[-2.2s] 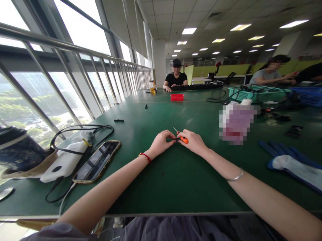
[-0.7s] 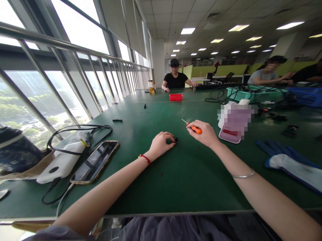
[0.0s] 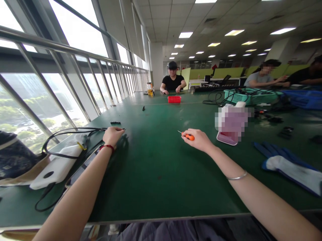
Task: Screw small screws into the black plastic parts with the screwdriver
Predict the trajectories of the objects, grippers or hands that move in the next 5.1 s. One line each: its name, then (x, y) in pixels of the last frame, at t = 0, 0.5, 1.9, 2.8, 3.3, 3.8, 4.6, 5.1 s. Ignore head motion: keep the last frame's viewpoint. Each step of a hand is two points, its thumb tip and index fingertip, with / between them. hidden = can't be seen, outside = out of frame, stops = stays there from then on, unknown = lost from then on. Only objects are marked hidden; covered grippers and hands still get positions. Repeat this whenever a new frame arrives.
small black plastic part: (123, 132) (123, 135) (124, 134) (175, 146) (174, 146) (174, 146) (171, 145) (170, 144)
left hand: (125, 131)/(123, 131) (122, 131)/(119, 132) (124, 134)/(122, 135) (175, 149)/(174, 148) (173, 149)/(172, 148) (173, 149)/(173, 148) (170, 146)/(169, 146) (169, 146)/(169, 146)
right hand: (184, 138)/(183, 139) (184, 139)/(182, 139) (182, 140)/(181, 140) (190, 126)/(195, 125) (187, 129)/(193, 128) (186, 129)/(190, 130) (180, 133)/(185, 128) (182, 131)/(184, 129)

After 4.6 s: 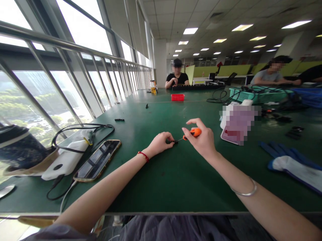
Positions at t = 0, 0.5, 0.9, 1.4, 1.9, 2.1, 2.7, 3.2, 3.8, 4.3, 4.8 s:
right hand: (184, 130)/(189, 125) (186, 128)/(188, 127) (185, 131)/(187, 135) (189, 131)/(191, 136) (189, 130)/(191, 136) (188, 130)/(190, 132) stops

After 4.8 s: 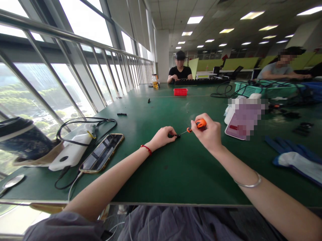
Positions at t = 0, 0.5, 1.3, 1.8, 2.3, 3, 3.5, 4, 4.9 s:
orange and black screwdriver: (192, 128) (191, 129) (190, 131) (190, 131) (190, 130) (191, 129) (192, 130) (184, 131) (183, 131)
right hand: (192, 122)/(197, 126) (191, 125)/(195, 127) (189, 127)/(192, 130) (190, 127)/(192, 130) (189, 127)/(191, 130) (191, 126)/(194, 129) (192, 125)/(195, 129) (186, 136)/(183, 134) (181, 138)/(180, 138)

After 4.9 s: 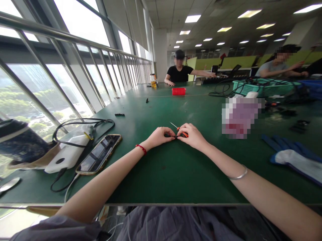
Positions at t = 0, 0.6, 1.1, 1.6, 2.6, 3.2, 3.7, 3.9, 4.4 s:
orange and black screwdriver: (180, 131) (181, 130) (181, 129) (181, 129) (182, 130) (184, 128) (196, 119) (197, 124) (196, 127)
right hand: (179, 138)/(178, 138) (178, 138)/(177, 137) (179, 137)/(178, 136) (179, 135)/(180, 134) (184, 132)/(184, 131) (188, 130)/(187, 131) (202, 115)/(202, 118) (202, 120)/(202, 123) (199, 123)/(202, 126)

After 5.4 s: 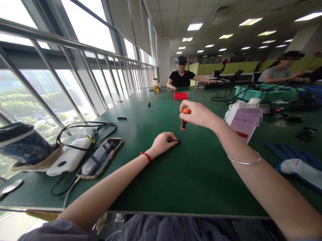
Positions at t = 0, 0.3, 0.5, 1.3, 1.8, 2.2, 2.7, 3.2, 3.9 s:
right hand: (180, 115)/(181, 115) (182, 116)/(185, 119) (181, 118)/(184, 120) (184, 117)/(188, 121) (185, 116)/(188, 121) (187, 118)/(188, 118) (187, 117)/(190, 119) (184, 121)/(187, 121) (186, 127)/(186, 129)

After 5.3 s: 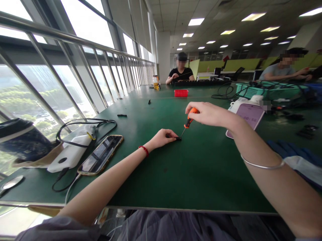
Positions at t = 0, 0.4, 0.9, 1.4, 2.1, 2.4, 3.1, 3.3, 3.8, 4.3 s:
right hand: (186, 115)/(188, 118) (187, 113)/(190, 118) (188, 118)/(188, 121) (182, 119)/(188, 125) (182, 115)/(186, 119) (183, 114)/(187, 119) (181, 115)/(186, 120) stops

